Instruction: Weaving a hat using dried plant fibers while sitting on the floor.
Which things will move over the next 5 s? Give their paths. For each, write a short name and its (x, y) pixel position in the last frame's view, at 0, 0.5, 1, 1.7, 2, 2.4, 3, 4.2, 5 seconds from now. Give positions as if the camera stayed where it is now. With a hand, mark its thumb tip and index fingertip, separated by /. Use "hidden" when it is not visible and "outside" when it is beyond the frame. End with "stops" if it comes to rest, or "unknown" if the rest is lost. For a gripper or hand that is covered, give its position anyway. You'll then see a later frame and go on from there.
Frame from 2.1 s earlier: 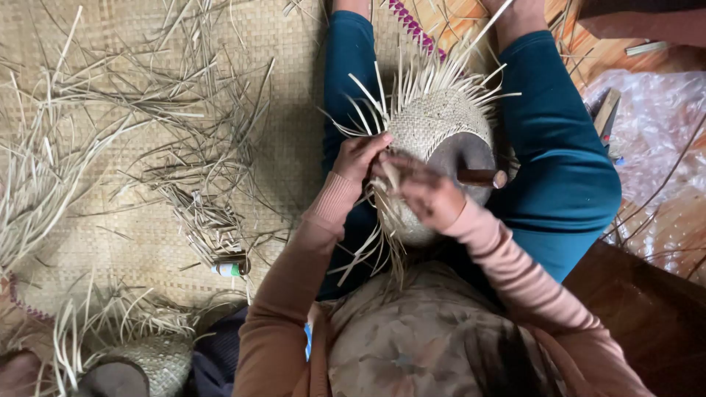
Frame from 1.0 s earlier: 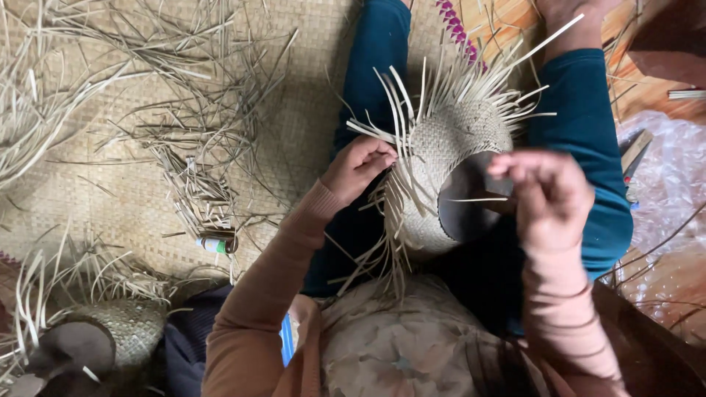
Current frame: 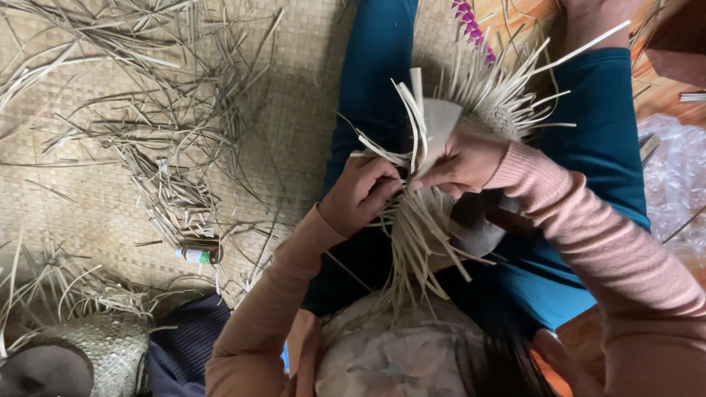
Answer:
partly woven straw hat on wooden form: (463, 182) (464, 182) (461, 171) (492, 193) (495, 196) (488, 199) (466, 226) (471, 193) (473, 166)
left hand: (397, 175)/(395, 184) (405, 183)/(403, 181) (393, 181)/(394, 185) (413, 188)/(417, 178) (430, 177)/(420, 186) (435, 171)/(423, 196) (423, 193)/(407, 202) (439, 191)/(427, 162) (436, 182)/(432, 166)
right hand: (424, 186)/(415, 190) (417, 182)/(425, 196) (415, 187)/(406, 182) (415, 254)/(407, 233) (405, 268)/(398, 258) (406, 267)/(393, 249) (564, 238)/(538, 237) (451, 194)/(456, 183) (453, 175)/(455, 172)

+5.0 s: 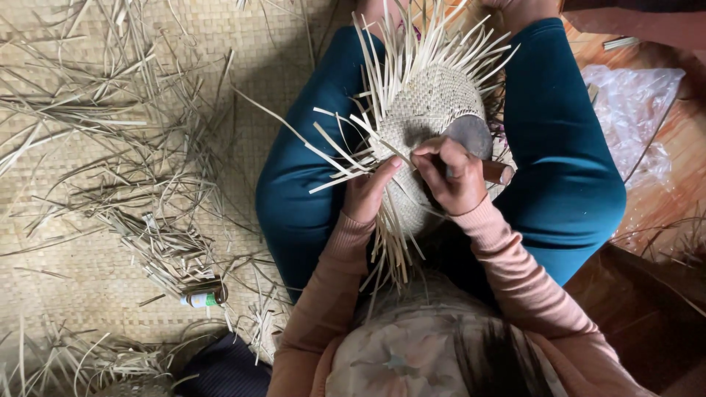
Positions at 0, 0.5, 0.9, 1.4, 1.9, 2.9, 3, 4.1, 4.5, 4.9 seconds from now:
partly woven straw hat on wooden form: (430, 146) (437, 143) (438, 147) (440, 150) (440, 150) (442, 151) (442, 151) (401, 166) (391, 156) (394, 154)
left hand: (402, 168)/(396, 155) (399, 163)/(398, 148) (398, 168)/(402, 158) (402, 166)/(404, 155) (405, 166)/(399, 156) (398, 174)/(394, 161) (402, 174)/(402, 167) (361, 180)/(348, 179) (357, 175)/(353, 155) (362, 182)/(354, 154)
right hand: (414, 157)/(415, 154) (427, 159)/(421, 159) (422, 165)/(415, 163) (422, 165)/(414, 164) (423, 166)/(435, 162) (416, 171)/(430, 174) (417, 171)/(431, 173) (463, 141)/(471, 140) (431, 154)/(438, 150) (428, 158)/(433, 154)

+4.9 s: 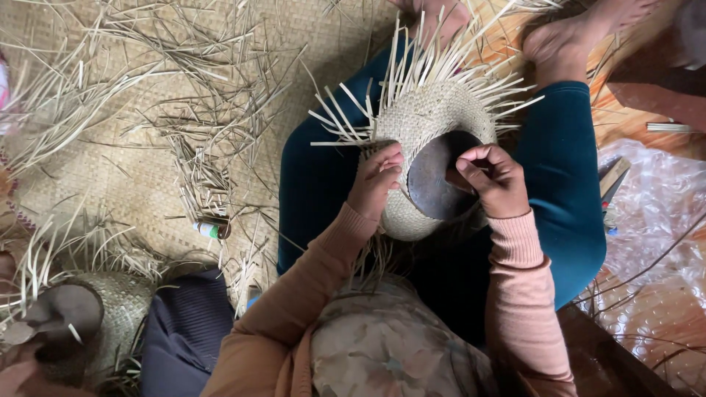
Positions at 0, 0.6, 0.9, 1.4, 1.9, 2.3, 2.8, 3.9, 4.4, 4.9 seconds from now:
partly woven straw hat on wooden form: (434, 158) (439, 160) (434, 160) (434, 160) (430, 162) (436, 164) (433, 179) (431, 209) (495, 238) (438, 260)
left hand: (397, 171)/(399, 148) (401, 179)/(404, 149) (407, 192)/(413, 162) (351, 164)/(353, 157) (383, 149)/(373, 167) (388, 164)/(385, 138) (384, 165)/(393, 150) (402, 208)/(395, 180) (423, 224)/(426, 214) (400, 244)/(402, 232)
right hand: (461, 166)/(467, 163) (451, 176)/(453, 167) (451, 177)/(451, 169) (450, 176)/(452, 169) (453, 179)/(454, 173) (445, 155)/(443, 151) (412, 118)/(401, 116) (481, 360)/(486, 332) (564, 302)/(590, 289) (488, 279)/(482, 270)

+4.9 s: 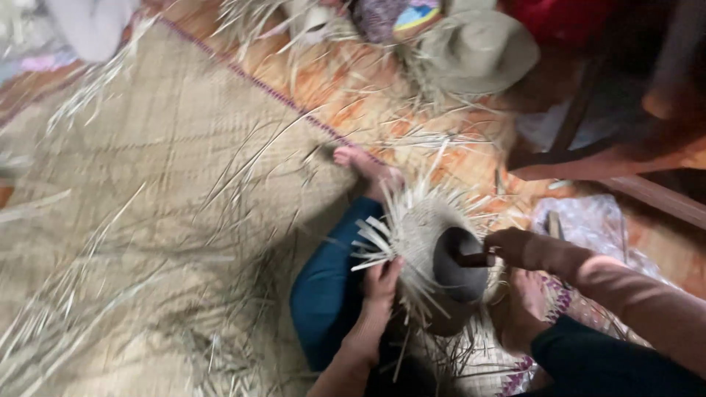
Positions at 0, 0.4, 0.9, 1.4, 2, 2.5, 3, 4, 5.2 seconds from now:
partly woven straw hat on wooden form: (439, 259) (448, 194) (447, 199) (440, 190) (426, 192) (424, 188) stops
left hand: (401, 262)/(397, 253) (408, 205)/(416, 204) (417, 208)/(405, 202) (400, 197)/(402, 205) (387, 205)/(385, 212) (395, 198)/(385, 202) (369, 210)/(366, 212) (397, 205)/(391, 207) (395, 198)/(388, 197)
right hand: (493, 254)/(484, 251) (529, 145)/(507, 136) (512, 195)/(517, 183) (474, 193)/(486, 192) (474, 188)/(473, 184) (473, 183)/(473, 181) (483, 172)/(480, 167) (476, 175)/(474, 169) (451, 154)/(449, 146)

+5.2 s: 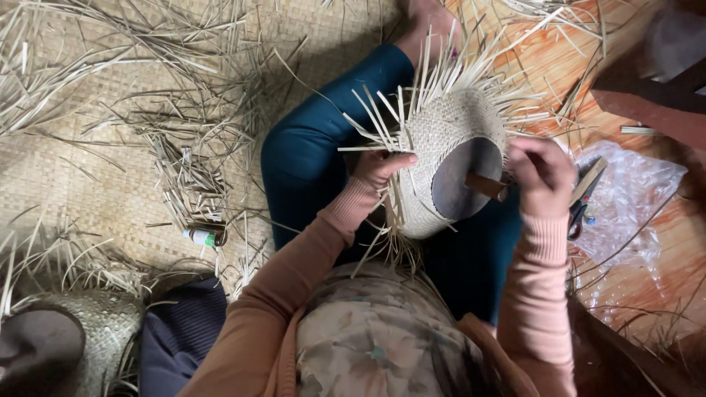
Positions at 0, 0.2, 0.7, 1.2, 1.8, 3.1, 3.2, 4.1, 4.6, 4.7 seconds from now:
left hand: (418, 160)/(410, 151) (418, 164)/(411, 146) (396, 156)/(390, 150) (398, 157)/(400, 150) (407, 153)/(402, 147) (398, 158)/(395, 160) (407, 163)/(394, 169) (386, 153)/(386, 141) (392, 155)/(388, 163) (389, 156)/(387, 162)
right hand: (511, 152)/(516, 142) (452, 117)/(446, 107) (464, 120)/(462, 111) (405, 148)/(401, 143) (430, 131)/(424, 131) (352, 304)/(343, 290) (414, 281)/(402, 268) (467, 190)/(475, 180) (416, 168)/(414, 155) (409, 170)/(408, 155)

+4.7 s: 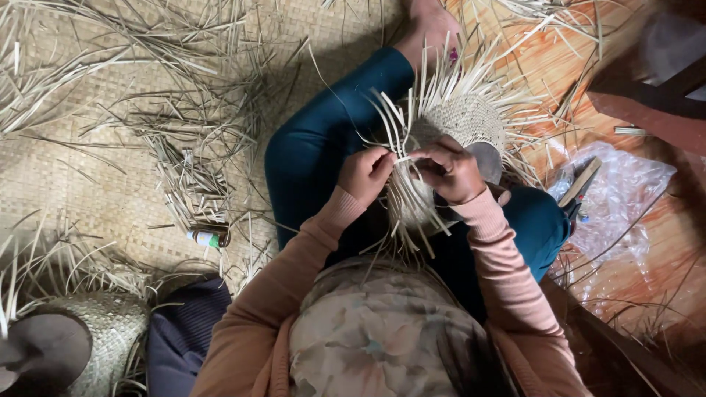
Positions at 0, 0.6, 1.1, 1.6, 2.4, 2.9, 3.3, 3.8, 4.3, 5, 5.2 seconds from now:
left hand: (394, 158)/(391, 163) (394, 170)/(396, 165) (405, 165)/(405, 163) (404, 160)/(402, 162) (409, 170)/(400, 168) (405, 158)/(401, 163) (403, 161)/(399, 164) (413, 163)/(405, 170) stops
right hand: (413, 171)/(413, 157) (403, 162)/(406, 158) (410, 155)/(411, 148) (402, 157)/(411, 151) (405, 153)/(411, 153) (417, 177)/(415, 176) (407, 149)/(408, 144) (414, 153)/(416, 149) (408, 142)/(407, 141) (416, 144)/(424, 148) (399, 129)/(410, 127)

